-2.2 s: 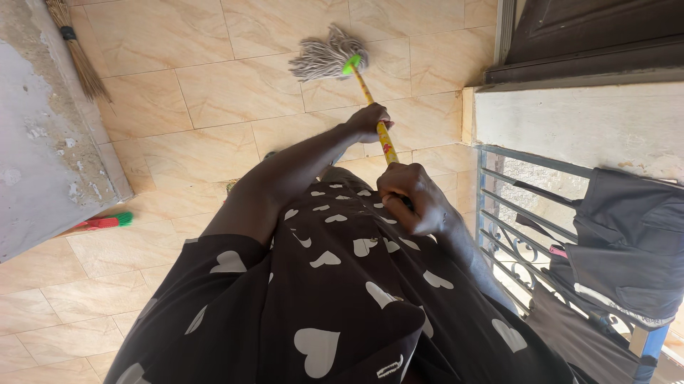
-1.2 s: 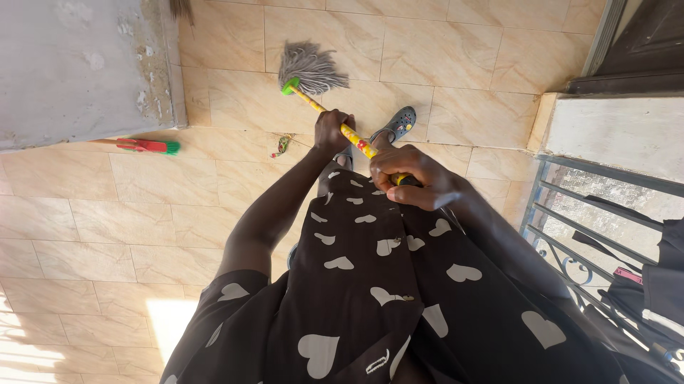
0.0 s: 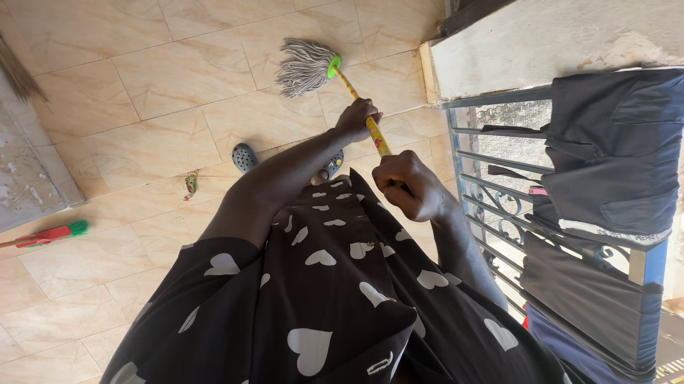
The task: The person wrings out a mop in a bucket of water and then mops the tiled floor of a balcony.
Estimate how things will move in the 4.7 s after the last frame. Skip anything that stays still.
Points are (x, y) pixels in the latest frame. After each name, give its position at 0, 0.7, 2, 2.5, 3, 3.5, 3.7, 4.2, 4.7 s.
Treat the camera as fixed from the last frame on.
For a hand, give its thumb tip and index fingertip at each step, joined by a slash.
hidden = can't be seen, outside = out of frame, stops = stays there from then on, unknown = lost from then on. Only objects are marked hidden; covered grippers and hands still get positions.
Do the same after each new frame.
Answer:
string mop with yellow handle: (352, 91) (353, 134) (1, 237) outside outside outside outside outside outside
left hand: (380, 115)/(370, 121) (381, 160)/(377, 157) (91, 183)/(102, 194) (118, 158)/(119, 158) (69, 23)/(66, 24) outside outside outside outside
right hand: (390, 195)/(394, 192) (387, 191)/(397, 194) (30, 287)/(34, 278) outside outside outside outside unknown

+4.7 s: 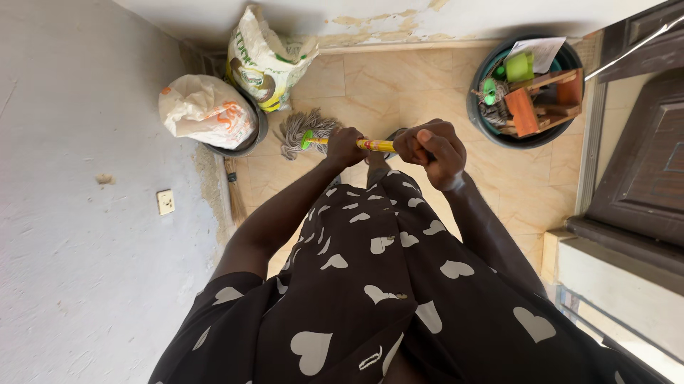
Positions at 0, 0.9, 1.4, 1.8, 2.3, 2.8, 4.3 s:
string mop with yellow handle: (322, 141) (545, 9) (514, 34) (459, 76) (408, 150) (334, 260) (516, 323)
left hand: (367, 151)/(363, 149) (509, 76)/(501, 72) (452, 100)/(445, 94) (390, 123)/(393, 117) (350, 165)/(358, 163) (299, 245)/(301, 242) (459, 296)/(456, 282)
right hand: (426, 131)/(433, 158) (554, 25)/(557, 33) outside/(502, 3) (502, 22)/(483, 28) (393, 159)/(394, 161) (325, 266)/(326, 264) (578, 381)/(526, 369)

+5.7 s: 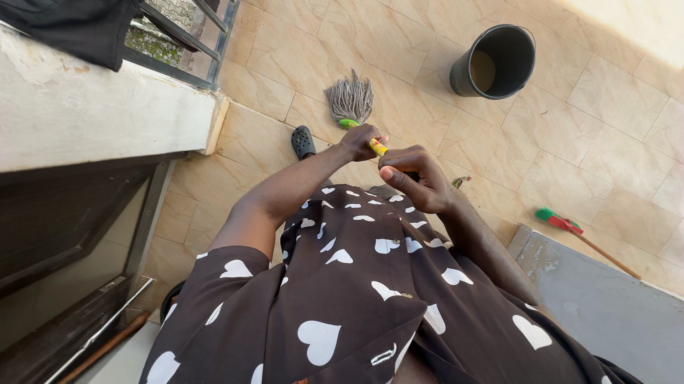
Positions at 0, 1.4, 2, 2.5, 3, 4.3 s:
string mop with yellow handle: (352, 125) (327, 62) (436, 108) (312, 84) (212, 80) (314, 107)
left hand: (388, 140)/(371, 150) (363, 113)/(358, 113) (446, 147)/(437, 147) (345, 134)/(346, 129) (271, 107)/(260, 105) (349, 139)/(331, 141)
right hand: (384, 167)/(405, 180) (405, 107)/(423, 119) (489, 140)/(486, 171) (373, 110)/(367, 140) (245, 111)/(264, 131) (297, 167)/(310, 178)

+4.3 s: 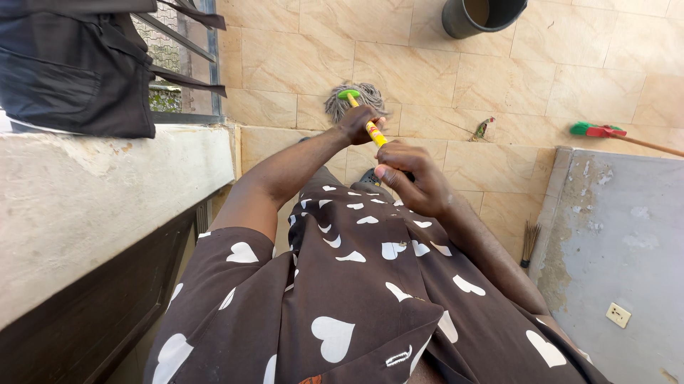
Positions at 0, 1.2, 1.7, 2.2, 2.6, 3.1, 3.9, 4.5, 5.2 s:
string mop with yellow handle: (354, 103) outside outside outside outside outside outside hidden hidden
left hand: (384, 122)/(366, 130) (306, 7)/outside outside outside outside outside outside outside outside
right hand: (381, 167)/(393, 173) (288, 12)/outside outside outside outside outside unknown

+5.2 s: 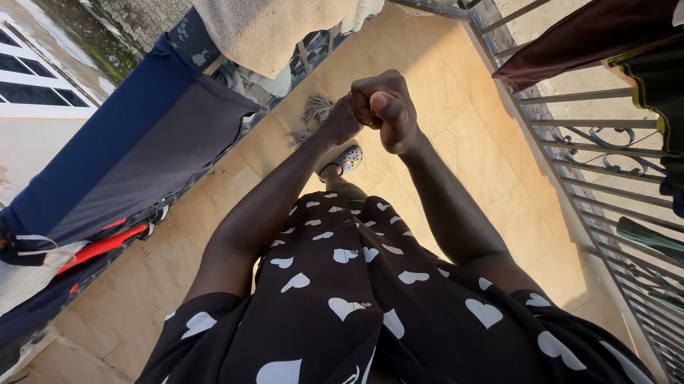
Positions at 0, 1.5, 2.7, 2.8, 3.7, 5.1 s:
string mop with yellow handle: (322, 111) (357, 252) (472, 228) (458, 250) (497, 271) (532, 350)
left hand: (367, 121)/(372, 109) (384, 201)/(377, 212) (490, 198)/(482, 200) (479, 210)/(472, 213) (504, 235)/(503, 235) (527, 288)/(519, 283)
right hand: (376, 100)/(379, 122) (446, 275)/(444, 263) (619, 313)/(600, 288) (613, 326)/(594, 301) (649, 320)/(654, 309) outside

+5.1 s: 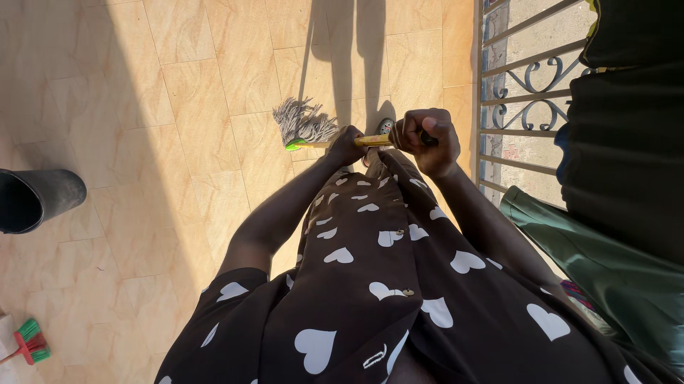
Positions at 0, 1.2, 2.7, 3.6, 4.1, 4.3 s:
string mop with yellow handle: (317, 144) (525, 59) outside outside outside outside
left hand: (368, 146)/(363, 136) (528, 98)/(496, 103) outside outside (564, 29)/(550, 28) (520, 56)/(516, 53)
right hand: (430, 121)/(425, 147) outside/(669, 89) outside outside outside outside

